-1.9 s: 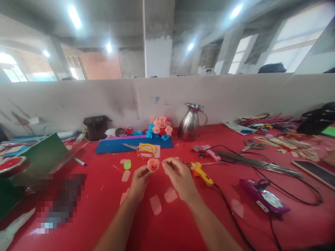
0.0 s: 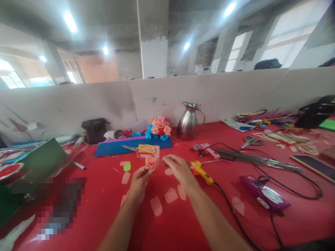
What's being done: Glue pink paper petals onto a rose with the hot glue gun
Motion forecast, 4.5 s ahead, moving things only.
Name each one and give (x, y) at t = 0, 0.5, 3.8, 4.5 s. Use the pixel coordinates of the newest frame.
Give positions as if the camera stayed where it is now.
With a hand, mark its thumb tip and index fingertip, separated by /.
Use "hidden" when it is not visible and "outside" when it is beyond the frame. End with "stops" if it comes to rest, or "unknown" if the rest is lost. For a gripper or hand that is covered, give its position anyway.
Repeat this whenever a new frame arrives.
right hand: (165, 157)/(163, 163) (201, 176)/(199, 170) unknown

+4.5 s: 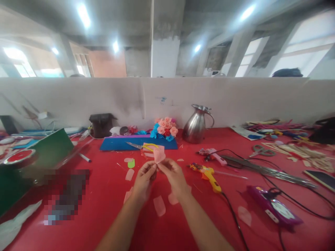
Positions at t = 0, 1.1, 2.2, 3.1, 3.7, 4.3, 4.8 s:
pink paper rose: (159, 155) (161, 157) (158, 166) (156, 156) (161, 157) (155, 163) (156, 166)
right hand: (160, 163)/(160, 163) (168, 165)/(165, 163) (173, 164)/(171, 171) (164, 169)/(162, 168) (162, 166)/(163, 167) (171, 163)/(170, 175) (169, 165)/(172, 174)

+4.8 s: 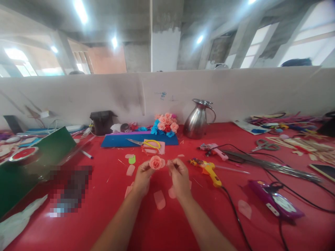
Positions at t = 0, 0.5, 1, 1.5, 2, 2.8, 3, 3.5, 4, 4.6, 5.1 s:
pink paper rose: (156, 162) (144, 151) (153, 157) (154, 155) (151, 152) (157, 157) (158, 158) (159, 158) (159, 158) (158, 157) (150, 157)
pink paper petal: hidden (171, 168) (171, 168) (171, 168) (170, 169) (171, 162) (171, 164) (165, 173) (165, 169) (163, 169) (152, 168)
pink paper petal: hidden hidden hidden hidden hidden hidden hidden hidden (168, 176) (167, 179) (166, 182)
left hand: (158, 167)/(158, 162) (149, 160)/(146, 159) (156, 165)/(155, 163) (155, 163)/(154, 163) (154, 162)/(151, 162) (158, 166)/(156, 168) (159, 166)/(157, 168) (160, 166)/(158, 169) (159, 168)/(158, 169) (161, 168)/(158, 167) (155, 164)/(154, 166)
right hand: (169, 161)/(172, 170) (179, 158)/(179, 168) (174, 159)/(173, 169) (183, 157)/(181, 167) (173, 165)/(171, 164) (174, 161)/(173, 159) (172, 164)/(169, 162) (167, 168)/(163, 168) (167, 167)/(164, 167) (163, 171)/(162, 165) (163, 172)/(162, 165)

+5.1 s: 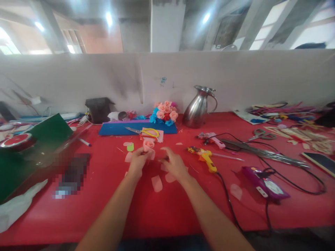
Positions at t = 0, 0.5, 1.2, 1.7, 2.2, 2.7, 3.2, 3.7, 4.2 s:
pink paper rose: (149, 144) (149, 143) (150, 144) (152, 145) (155, 148) (150, 145) (151, 145) (152, 147) (154, 148)
yellow hot glue gun: (206, 158) (206, 158) (206, 158) (206, 158) (205, 157) (201, 153) (178, 155) (169, 159) (165, 159)
pink paper petal: (151, 155) (154, 154) (158, 153) (158, 154) (157, 157) (155, 160) stops
left hand: (154, 151)/(152, 153) (155, 151)/(154, 152) (155, 151)/(154, 153) (156, 151)/(154, 154) (154, 156)/(151, 158) (153, 158)/(151, 157) (152, 158)/(151, 157) stops
right hand: (162, 159)/(160, 152) (159, 158)/(158, 159) (161, 153)/(163, 151) (167, 149)/(170, 156) (206, 163)/(208, 161) (199, 156)/(197, 154) (178, 159)/(178, 155) (171, 162)/(170, 156) (170, 162)/(170, 158)

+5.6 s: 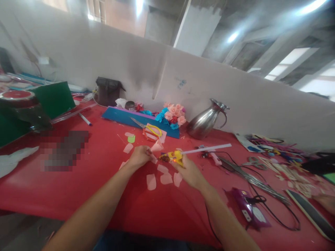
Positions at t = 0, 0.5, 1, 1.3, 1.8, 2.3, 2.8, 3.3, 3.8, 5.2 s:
pink paper rose: (157, 146) (155, 140) (157, 145) (161, 149) (162, 150) (161, 137) (161, 136) (158, 136) (160, 140) (160, 142)
yellow hot glue gun: (176, 158) (203, 161) (207, 167) stops
pink paper petal: (153, 159) (159, 156) (162, 156) (164, 160) (165, 162) (169, 145) stops
left hand: (152, 158)/(151, 157) (156, 154)/(155, 153) (159, 154)/(159, 149) (163, 158)/(161, 151) (163, 159)/(162, 154) (156, 144)/(155, 147) (158, 144)/(156, 146) (158, 146)/(156, 146) (161, 149)/(159, 147) (161, 150)/(160, 148)
right hand: (173, 160)/(175, 158) (196, 158)/(198, 167) (186, 155)/(184, 154) (165, 156)/(164, 159) (163, 157)/(168, 161) (174, 142)/(171, 142) (175, 145)/(172, 144) (174, 143)/(171, 143) (173, 143)/(169, 142) (171, 145)/(168, 144)

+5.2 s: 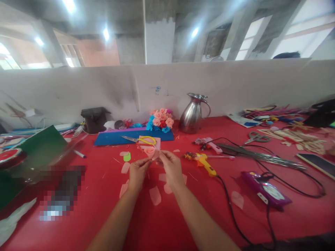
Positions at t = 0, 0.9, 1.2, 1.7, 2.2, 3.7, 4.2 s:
pink paper petal: (157, 153) (156, 155) (156, 156) (158, 155) (158, 157) (157, 160) (153, 153)
right hand: (159, 152)/(157, 152) (154, 159)/(153, 156) (154, 159)/(152, 156) (155, 159)/(151, 157) (154, 160)/(152, 159) (154, 160)/(153, 159) (155, 158)/(153, 156)

